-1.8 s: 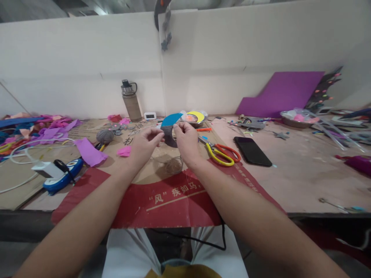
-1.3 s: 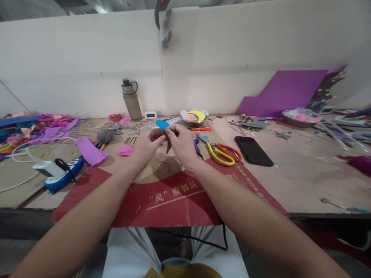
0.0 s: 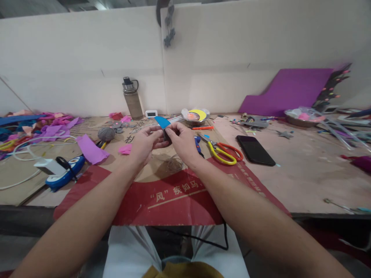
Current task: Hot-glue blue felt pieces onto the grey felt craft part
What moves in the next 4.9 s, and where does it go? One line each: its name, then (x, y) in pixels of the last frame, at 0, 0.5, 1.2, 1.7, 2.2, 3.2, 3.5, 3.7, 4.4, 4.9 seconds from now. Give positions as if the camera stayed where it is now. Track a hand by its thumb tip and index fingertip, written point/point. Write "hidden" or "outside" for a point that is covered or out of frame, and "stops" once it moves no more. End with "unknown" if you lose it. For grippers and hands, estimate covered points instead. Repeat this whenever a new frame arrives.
blue and grey felt crescent: (164, 128) (147, 121) (122, 120) (130, 117) (152, 124) (161, 128) (162, 129) (164, 130) (177, 144) (179, 144)
grey yarn string: (174, 163) (165, 161) (170, 142) (162, 156) (168, 158) (169, 157) (170, 159) (171, 159) hidden hidden
left hand: (166, 131)/(163, 129) (145, 122)/(144, 123) (119, 121)/(119, 121) (127, 118)/(125, 119) (148, 126)/(148, 124) (158, 130)/(156, 132) (161, 131)/(158, 133) (163, 131)/(159, 134) (170, 156)/(168, 149) (167, 156)/(168, 149)
right hand: (167, 129)/(166, 132) (161, 134)/(160, 137) (184, 116)/(179, 124) (174, 136)/(178, 144) (163, 131)/(162, 134) (168, 127)/(165, 127) (170, 123)/(167, 127) (170, 125)/(168, 131) (174, 131)/(169, 124) (174, 131)/(171, 122)

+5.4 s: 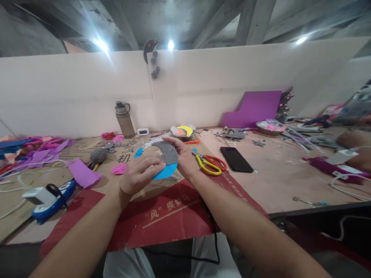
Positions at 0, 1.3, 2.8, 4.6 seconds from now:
blue and grey felt crescent: (169, 161) (142, 144) stops
left hand: (158, 173)/(157, 165) (139, 145)/(136, 148) stops

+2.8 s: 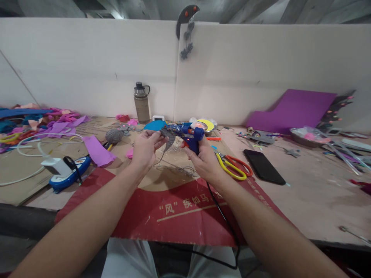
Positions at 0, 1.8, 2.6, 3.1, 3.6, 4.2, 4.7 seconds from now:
blue hot glue gun: (190, 135) (197, 132) (193, 134) (195, 132) (193, 135) (184, 140) (197, 133)

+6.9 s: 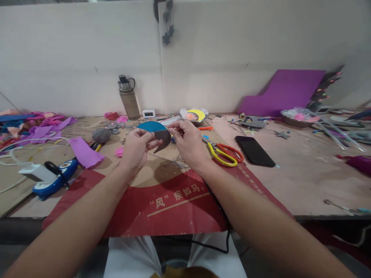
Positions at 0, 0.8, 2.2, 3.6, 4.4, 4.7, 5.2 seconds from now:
left hand: (157, 133)/(148, 135) (158, 133)/(150, 135) (160, 131)/(160, 131) (160, 132)/(159, 133) (157, 129)/(160, 131) (156, 129)/(159, 131) (157, 130)/(156, 132)
right hand: (170, 129)/(168, 128) (169, 126)/(170, 133) (166, 130)/(170, 135) (165, 133)/(169, 136) stops

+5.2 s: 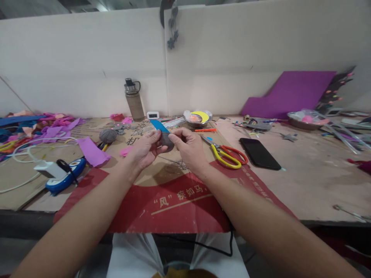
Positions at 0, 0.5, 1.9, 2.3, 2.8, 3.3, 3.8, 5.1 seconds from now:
blue and grey felt crescent: (163, 132) (166, 130) (166, 128) (167, 129) (172, 126) (173, 128) (172, 128) (171, 132)
left hand: (162, 130)/(161, 132) (168, 135)/(166, 131) (171, 136)/(163, 129) (173, 138)/(165, 131) (171, 136)/(169, 132) (169, 136)/(168, 134) (169, 135)/(167, 134) (165, 133)/(160, 135)
right hand: (170, 135)/(171, 138) (176, 130)/(176, 135) (173, 132)/(173, 135) (171, 133)/(173, 132) (170, 134)/(170, 134) (170, 133)/(172, 136) (171, 132)/(172, 137) (175, 129)/(180, 137)

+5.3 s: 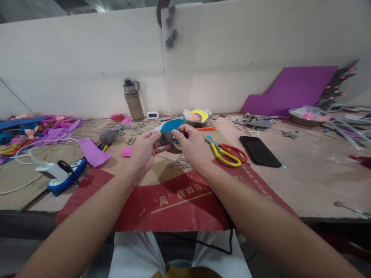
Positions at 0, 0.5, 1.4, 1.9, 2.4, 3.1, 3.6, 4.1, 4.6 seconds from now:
blue and grey felt crescent: (170, 131) (169, 130) (173, 127) (175, 133) (175, 134) (156, 127) (145, 121) (139, 120) (142, 124)
blue hot glue gun: hidden hidden hidden hidden hidden hidden (193, 140) (184, 142) (189, 131)
grey yarn string: (179, 164) (177, 163) (177, 164) (175, 164) (174, 165) (173, 160) (167, 159) (170, 163) (169, 163)
left hand: (163, 132)/(161, 135) (160, 130)/(156, 132) (164, 135)/(159, 133) (162, 146)/(156, 141) (161, 146)/(162, 145) (150, 127)/(147, 129) (139, 124)/(135, 126) (134, 124)/(131, 124) (136, 126)/(134, 128)
right hand: (173, 130)/(178, 137) (171, 131)/(179, 139) (175, 128)/(178, 132) (175, 130)/(175, 131) (174, 131)/(175, 132) (168, 133)/(169, 135) (164, 140)/(165, 153) (185, 149)/(188, 146) (186, 140)/(189, 139)

